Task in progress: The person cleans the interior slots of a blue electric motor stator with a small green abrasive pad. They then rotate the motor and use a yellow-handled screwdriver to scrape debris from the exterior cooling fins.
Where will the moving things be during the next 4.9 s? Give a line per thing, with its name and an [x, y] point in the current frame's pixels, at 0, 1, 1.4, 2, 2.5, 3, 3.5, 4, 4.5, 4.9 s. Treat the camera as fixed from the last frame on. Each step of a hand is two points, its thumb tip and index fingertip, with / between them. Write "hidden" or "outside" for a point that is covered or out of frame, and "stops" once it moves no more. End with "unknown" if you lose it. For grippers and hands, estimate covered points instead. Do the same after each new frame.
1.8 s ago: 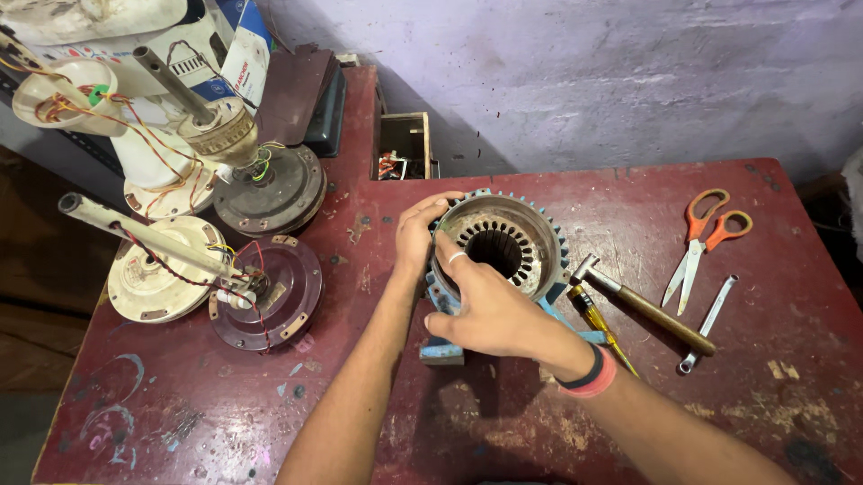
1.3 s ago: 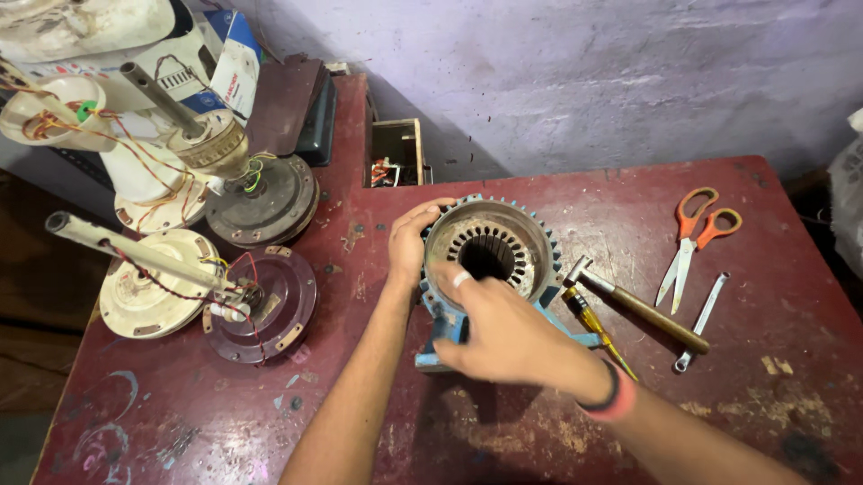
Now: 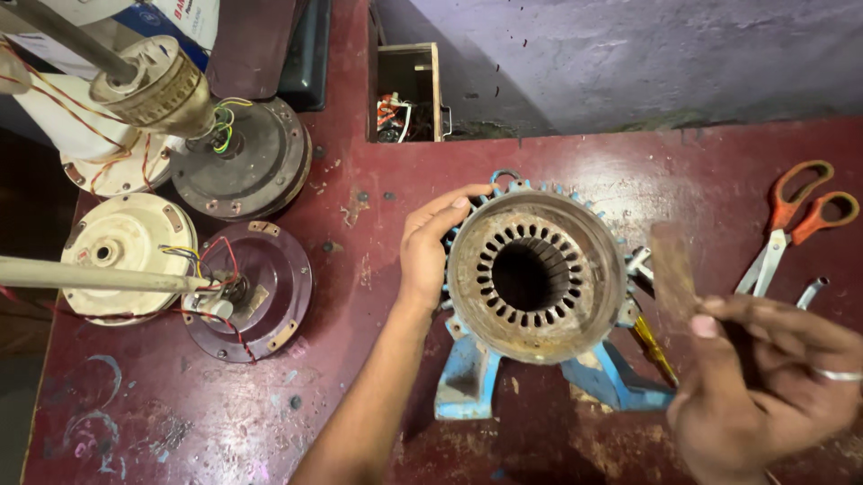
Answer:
blue electric motor stator housing: [535, 286] [524, 285] [542, 283] [526, 288] [541, 334] [543, 341] [520, 301] [542, 340] [540, 355] [535, 334]
small green abrasive pad: [673, 273] [651, 283] [699, 307] [681, 275] [693, 329] [669, 347] stops
left hand: [463, 204]/[489, 193] [453, 215]/[478, 201] [467, 213]/[493, 197] [455, 214]/[475, 204] [557, 267]/[540, 245] [643, 312]/[594, 278] [441, 360]/[410, 310] [375, 347]/[363, 328] [408, 288]/[399, 268] [435, 270]/[429, 275]
right hand: [712, 313]/[756, 328] [692, 316]/[730, 333] [727, 334]/[766, 336] [721, 309]/[757, 312] [757, 338]/[769, 332] [648, 247]/[643, 239] [508, 187]/[479, 200] [588, 244]/[559, 236] [663, 288]/[652, 279] [597, 256]/[597, 259]

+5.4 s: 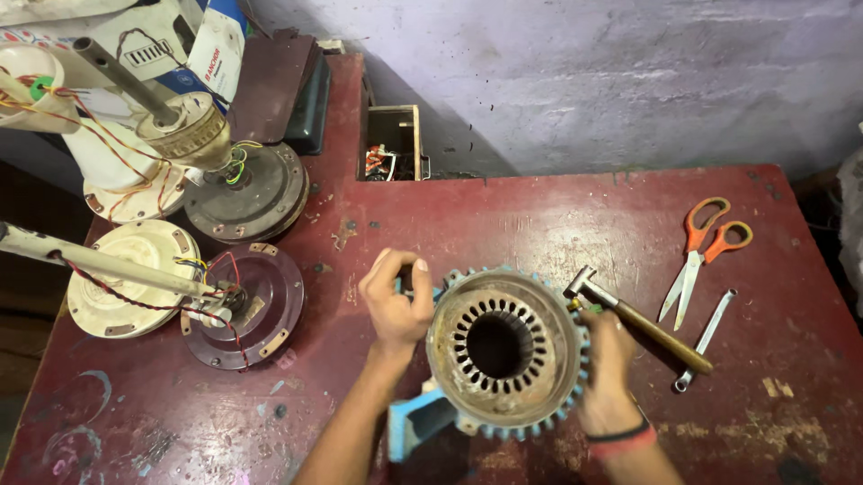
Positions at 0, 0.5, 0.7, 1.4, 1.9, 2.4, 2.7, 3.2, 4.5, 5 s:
blue electric motor stator housing: [502, 353] [477, 353] [483, 347] [472, 349] [478, 354] [471, 350] [469, 348] [459, 318] [429, 249] [447, 229]
left hand: [420, 260]/[418, 264] [338, 344]/[342, 317] [360, 415]/[365, 383] [366, 263]/[369, 264] [405, 405]/[392, 364] [498, 423]/[479, 409] [501, 409]/[475, 413] [457, 287]/[429, 312] [400, 148]/[392, 179] [444, 131]/[425, 165]
right hand: [591, 320]/[579, 321] [566, 316]/[562, 320] [517, 261]/[496, 253] [529, 286]/[506, 288] [559, 348]/[559, 330] [520, 421]/[514, 453] [506, 434]/[515, 459] [481, 432]/[492, 409] [488, 183]/[469, 174] [513, 178]/[489, 175]

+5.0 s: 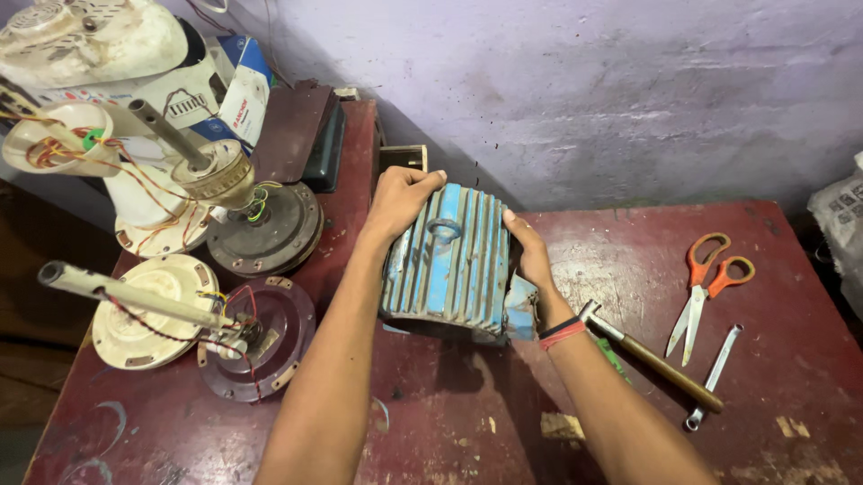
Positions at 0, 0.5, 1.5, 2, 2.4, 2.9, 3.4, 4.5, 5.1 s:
blue electric motor stator housing: [449, 261] [448, 261] [455, 282] [443, 326] [443, 326] [443, 326] [456, 288] [460, 287] [463, 297]
yellow-handled screwdriver: hidden hidden [614, 390] [606, 396] [598, 407] [660, 276] [603, 319] [603, 285] [584, 204]
left hand: [444, 173]/[428, 203] [440, 172]/[433, 196] [455, 181]/[451, 190] outside unknown
right hand: [511, 214]/[490, 213] [510, 210]/[486, 210] [613, 414]/[629, 406] [609, 416]/[617, 414] [603, 417]/[613, 411] [587, 293]/[609, 263] [535, 296]/[541, 293] [537, 269]/[545, 265] [533, 236]/[534, 244]

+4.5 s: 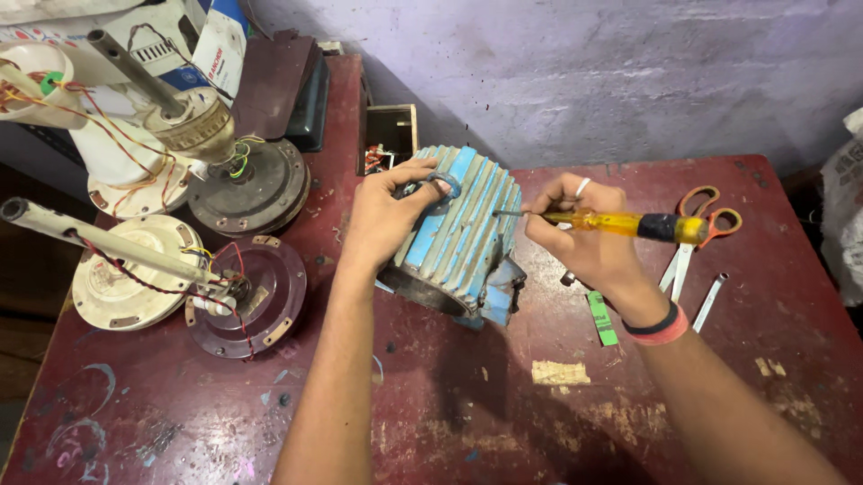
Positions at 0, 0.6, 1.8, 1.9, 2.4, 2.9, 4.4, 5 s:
blue electric motor stator housing: [452, 236] [455, 246] [436, 257] stops
yellow-handled screwdriver: [597, 221] [578, 141] [562, 136] [552, 134] [537, 143] [527, 136] [549, 128] [548, 133]
left hand: [442, 187]/[438, 173] [434, 208]/[436, 193] [425, 203]/[433, 149] [425, 202]/[433, 149] [428, 203]/[436, 154] [428, 202]/[432, 155] [421, 192]/[430, 154] [416, 192]/[425, 153]
right hand: [530, 214]/[538, 210] [526, 182]/[527, 191] [506, 169]/[508, 178] [504, 169]/[504, 179] [497, 177]/[500, 190] [487, 174]/[489, 191] [502, 159]/[508, 171] [505, 157]/[507, 169]

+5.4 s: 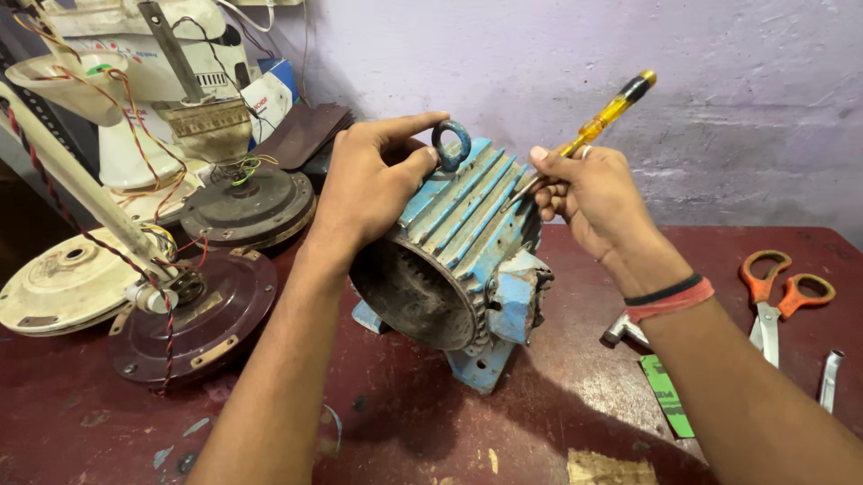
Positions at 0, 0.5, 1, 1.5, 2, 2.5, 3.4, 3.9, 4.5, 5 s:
yellow-handled screwdriver: [588, 132] [584, 134] [579, 133] [578, 133] [561, 140] [592, 134] [568, 112] [561, 111] [567, 113] [547, 127]
left hand: [429, 155]/[443, 116] [429, 154]/[444, 117] [429, 154]/[443, 117] [428, 153]/[442, 116] [427, 153]/[442, 118] [428, 153]/[443, 118] [429, 154]/[442, 121] [406, 166]/[442, 120] [428, 154]/[444, 111] [460, 185]/[470, 110]
right hand: [536, 152]/[539, 168] [528, 160]/[531, 176] [531, 158]/[533, 176] [527, 158]/[529, 178] [521, 163]/[522, 181] [529, 157]/[530, 174] [514, 160]/[509, 184] [514, 158]/[510, 179] [510, 165]/[510, 183] [504, 171]/[507, 192]

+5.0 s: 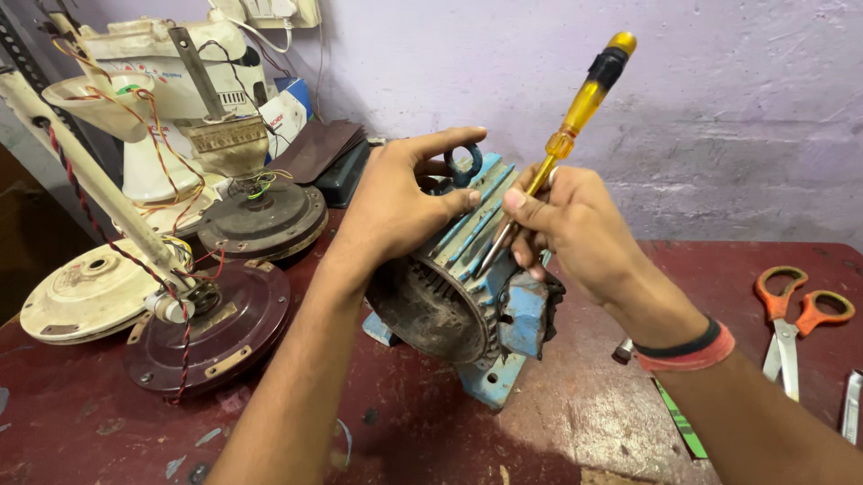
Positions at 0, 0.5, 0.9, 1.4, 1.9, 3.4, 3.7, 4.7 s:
yellow-handled screwdriver: [560, 144] [570, 138] [548, 158] [589, 164] [587, 166] [565, 109] [561, 123] [586, 127]
left hand: [475, 201]/[484, 129] [473, 183]/[481, 129] [477, 182]/[481, 133] [476, 181]/[480, 134] stops
right hand: [518, 187]/[521, 208] [517, 183]/[518, 205] [508, 199]/[508, 215] [519, 210]/[531, 210] [513, 210]/[532, 210] [525, 166]/[523, 179] [531, 165]/[531, 180] [548, 160]/[548, 171]

